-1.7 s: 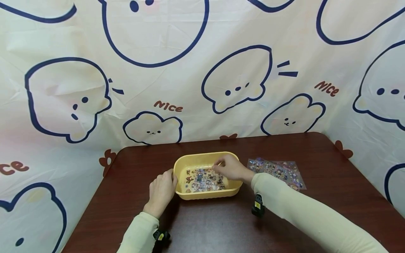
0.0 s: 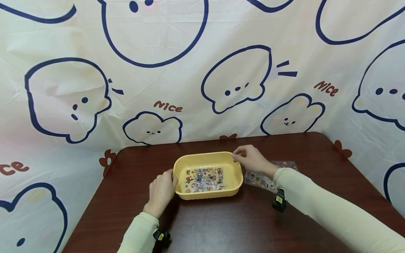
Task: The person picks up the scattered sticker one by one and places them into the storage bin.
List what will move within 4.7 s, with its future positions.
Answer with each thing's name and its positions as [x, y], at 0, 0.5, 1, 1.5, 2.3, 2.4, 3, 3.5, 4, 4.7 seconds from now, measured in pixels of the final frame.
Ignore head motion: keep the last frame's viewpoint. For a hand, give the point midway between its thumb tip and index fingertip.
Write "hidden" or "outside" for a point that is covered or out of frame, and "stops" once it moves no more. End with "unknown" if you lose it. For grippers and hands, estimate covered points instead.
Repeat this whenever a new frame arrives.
right hand: [228, 156] [240, 156] [247, 157] [257, 155] [269, 166] [270, 168] [271, 173] [267, 169] stops

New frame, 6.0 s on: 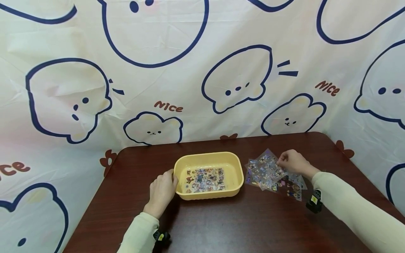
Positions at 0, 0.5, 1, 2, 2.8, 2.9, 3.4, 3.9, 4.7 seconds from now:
clear sticker sheet with small cartoon figures: [266, 168] [266, 166] [266, 161] [263, 154] [258, 155] [258, 155] [257, 155] [252, 156] [243, 157]
right hand: [275, 164] [276, 164] [276, 160] [275, 154] [270, 155] [270, 155] [269, 155] [264, 155] [253, 157]

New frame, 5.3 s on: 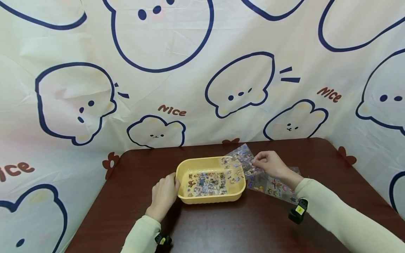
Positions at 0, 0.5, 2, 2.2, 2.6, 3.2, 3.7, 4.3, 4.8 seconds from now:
clear sticker sheet with small cartoon figures: [240, 164] [234, 165] [224, 172] [223, 173] [222, 175] [213, 183] stops
right hand: [248, 163] [243, 163] [231, 172] [231, 173] [229, 176] [229, 179] [228, 178] [229, 174] [232, 174]

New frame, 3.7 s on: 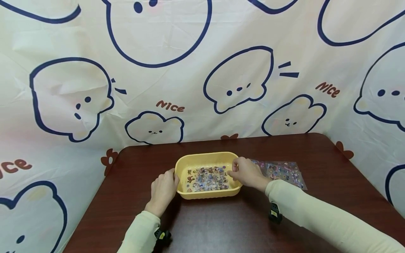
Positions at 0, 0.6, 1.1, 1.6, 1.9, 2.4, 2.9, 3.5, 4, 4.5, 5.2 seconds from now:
right hand: [227, 174] [228, 170] [231, 169] [234, 166] [236, 165] [241, 164] [247, 165] [252, 165] [255, 165] [257, 165] [261, 167]

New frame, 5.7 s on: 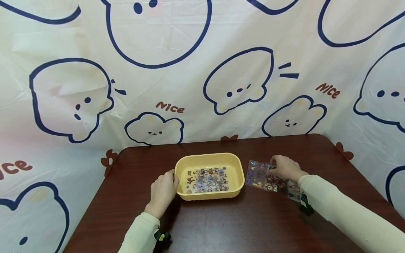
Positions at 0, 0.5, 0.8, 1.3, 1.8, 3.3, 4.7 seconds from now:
clear sticker sheet with pastel cartoon characters: [286, 186] [286, 186] [286, 186] [286, 186] [287, 186] [286, 187] [271, 175]
right hand: [265, 169] [267, 169] [268, 170] [268, 170] [268, 171] [273, 172] [273, 165]

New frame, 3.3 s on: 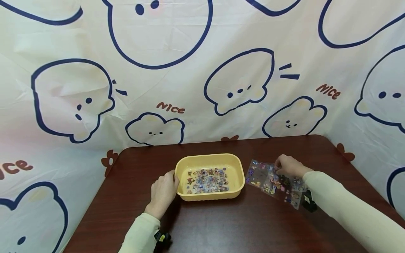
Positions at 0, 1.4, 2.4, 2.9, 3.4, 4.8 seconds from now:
clear sticker sheet with pastel cartoon characters: [287, 188] [272, 176] [272, 165] [271, 160] [267, 160] [247, 165]
right hand: [273, 173] [274, 166] [278, 157] [277, 153] [272, 152] [251, 156]

